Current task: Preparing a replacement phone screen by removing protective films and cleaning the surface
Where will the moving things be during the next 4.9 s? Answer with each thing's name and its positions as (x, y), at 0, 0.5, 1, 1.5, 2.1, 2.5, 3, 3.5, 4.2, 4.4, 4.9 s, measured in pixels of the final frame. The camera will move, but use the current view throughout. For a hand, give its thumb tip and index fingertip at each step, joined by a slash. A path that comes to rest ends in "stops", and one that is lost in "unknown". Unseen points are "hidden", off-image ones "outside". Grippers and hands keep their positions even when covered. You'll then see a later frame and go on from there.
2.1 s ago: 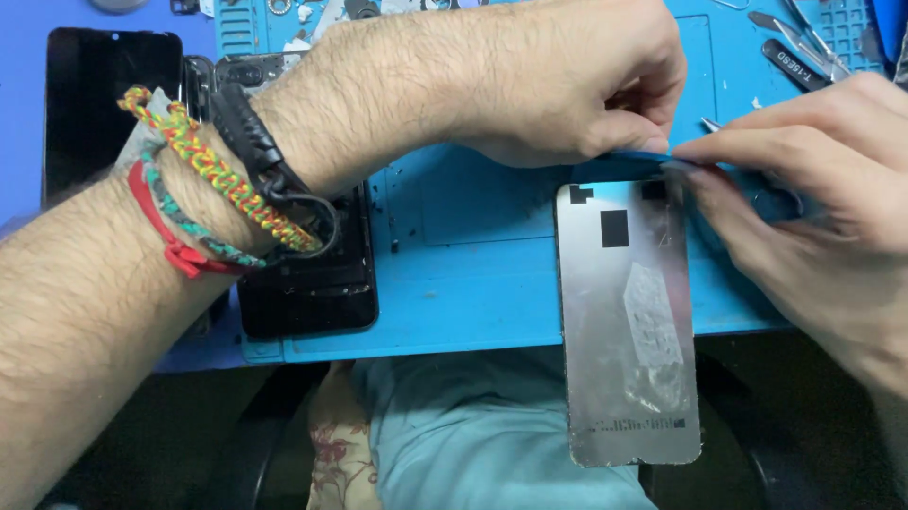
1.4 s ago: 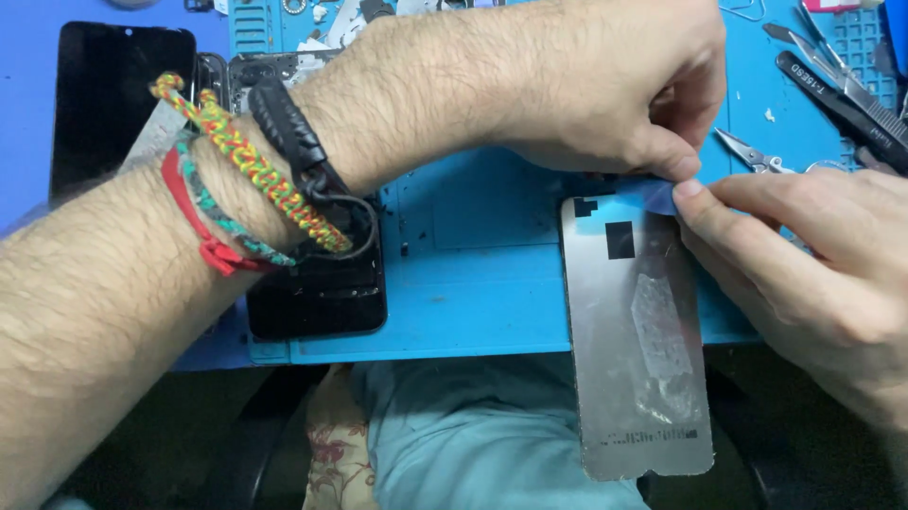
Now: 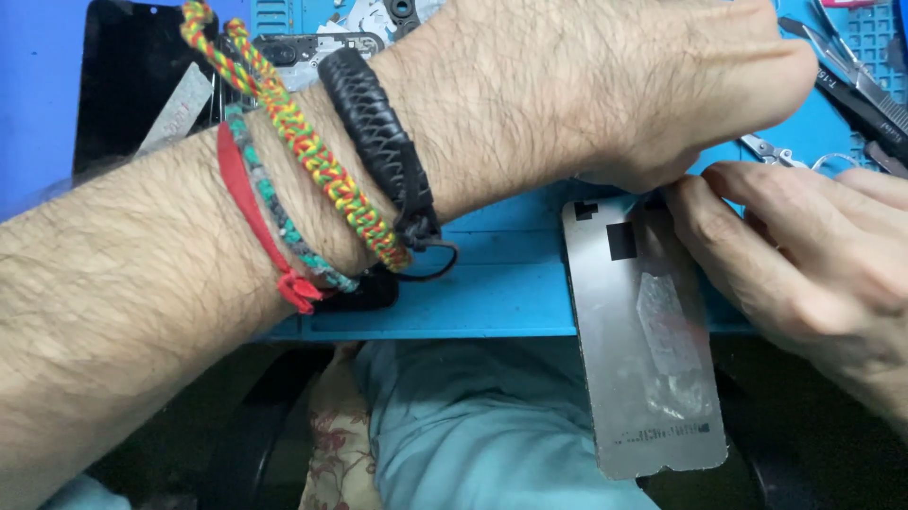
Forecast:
silver-backed replacement phone screen with orange flex cable: (643, 333) (646, 333) (639, 339) (633, 347) (620, 349) (622, 347) (634, 339) (636, 346) (641, 354) (629, 355) (619, 349)
blue translucent protective film: (628, 201) (627, 199) (605, 181) (594, 180) (611, 177) (622, 175) (634, 173) (667, 181) (668, 151) (670, 150) (660, 147)
right hand: (680, 200)/(680, 179) (681, 184)/(684, 170) (642, 182)/(667, 141) (605, 159)/(586, 151) (581, 176)/(565, 182) (610, 202)/(596, 181) (667, 183)/(665, 132) (645, 170)/(656, 158) (623, 201)/(619, 228) (615, 195)/(615, 238) (623, 190)/(618, 213)

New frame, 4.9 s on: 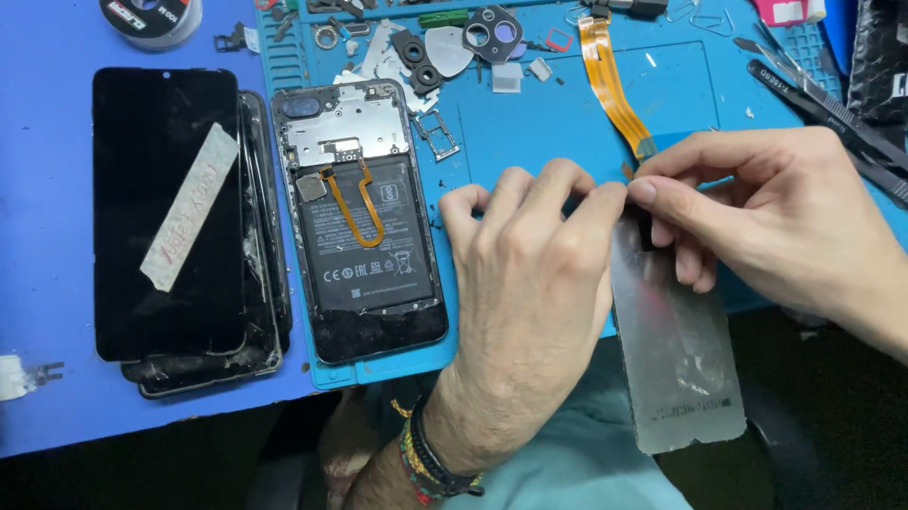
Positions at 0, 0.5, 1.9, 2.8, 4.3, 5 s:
blue translucent protective film: (664, 144) (667, 144) (660, 145) (659, 158) (665, 157) (689, 160)
left hand: (577, 221)/(610, 215) (641, 174)/(616, 190) (607, 175)/(605, 182) (609, 182)/(600, 204) (588, 173)/(599, 176) (583, 174)/(601, 174)
right hand: (638, 184)/(634, 206) (639, 189)/(635, 201) (646, 182)/(655, 205) (610, 200)/(633, 228) (652, 192)/(680, 213) (693, 183)/(717, 200)

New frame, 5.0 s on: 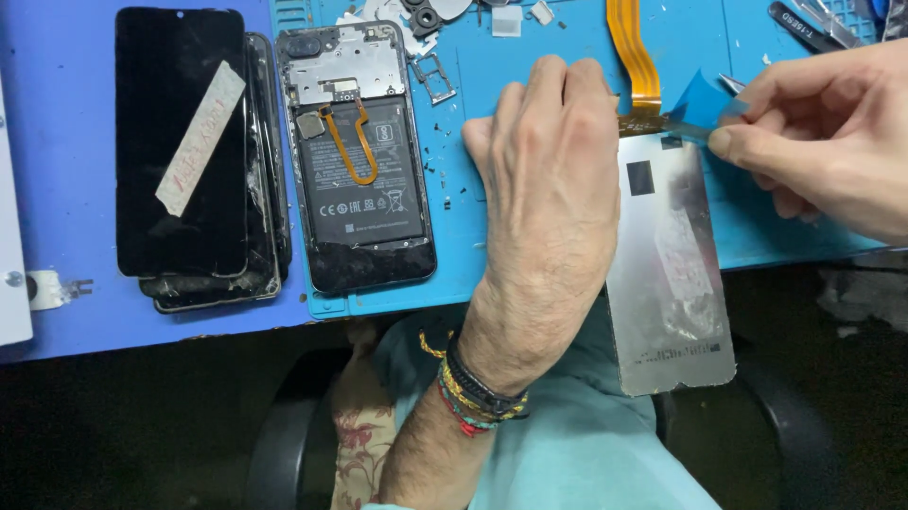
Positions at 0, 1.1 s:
blue translucent protective film: (701, 109) (867, 102)
left hand: (582, 115)/(600, 115) (609, 111)/(606, 120)
right hand: (703, 134)/(728, 152) (838, 156)/(860, 184)

